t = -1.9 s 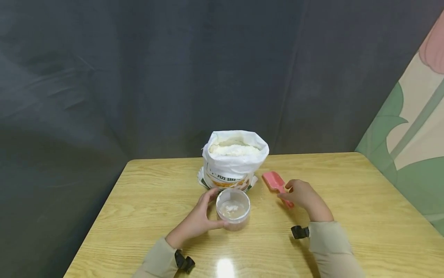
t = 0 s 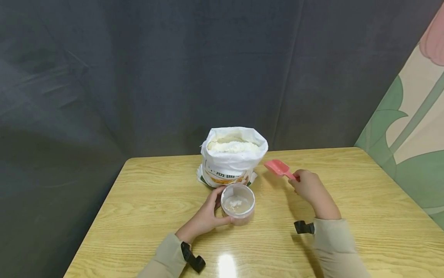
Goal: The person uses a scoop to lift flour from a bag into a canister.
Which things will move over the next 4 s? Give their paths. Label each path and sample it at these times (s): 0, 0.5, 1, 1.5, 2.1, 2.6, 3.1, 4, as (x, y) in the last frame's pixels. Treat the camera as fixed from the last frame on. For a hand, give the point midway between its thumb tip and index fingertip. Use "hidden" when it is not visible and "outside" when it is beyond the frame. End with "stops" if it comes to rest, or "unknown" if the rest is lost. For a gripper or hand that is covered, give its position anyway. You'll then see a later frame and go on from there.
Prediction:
pink plastic scoop: (281, 170) (297, 155) (292, 145) (283, 136) (271, 138) (267, 139) (267, 140) (244, 141)
right hand: (296, 182) (313, 164) (311, 152) (300, 144) (294, 133) (295, 130) (290, 128) (261, 133)

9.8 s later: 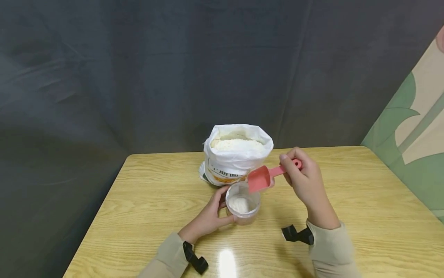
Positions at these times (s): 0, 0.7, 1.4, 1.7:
pink plastic scoop: (267, 175) (283, 141) (265, 139) (253, 140)
right hand: (287, 162) (315, 131) (287, 129) (274, 131)

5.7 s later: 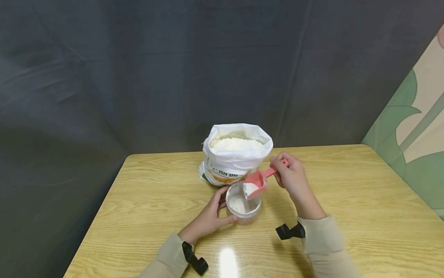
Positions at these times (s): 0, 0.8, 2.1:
pink plastic scoop: (262, 179) (260, 180) (281, 162)
right hand: (278, 163) (273, 164) (312, 147)

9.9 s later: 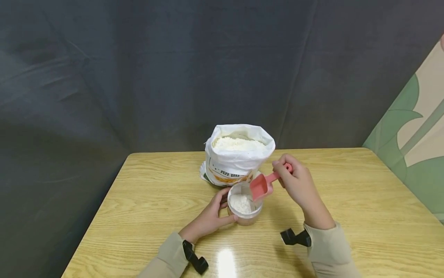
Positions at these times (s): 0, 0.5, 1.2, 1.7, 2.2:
pink plastic scoop: (266, 182) (276, 173) (283, 132) (270, 136) (257, 137)
right hand: (281, 167) (303, 156) (309, 120) (291, 123) (273, 124)

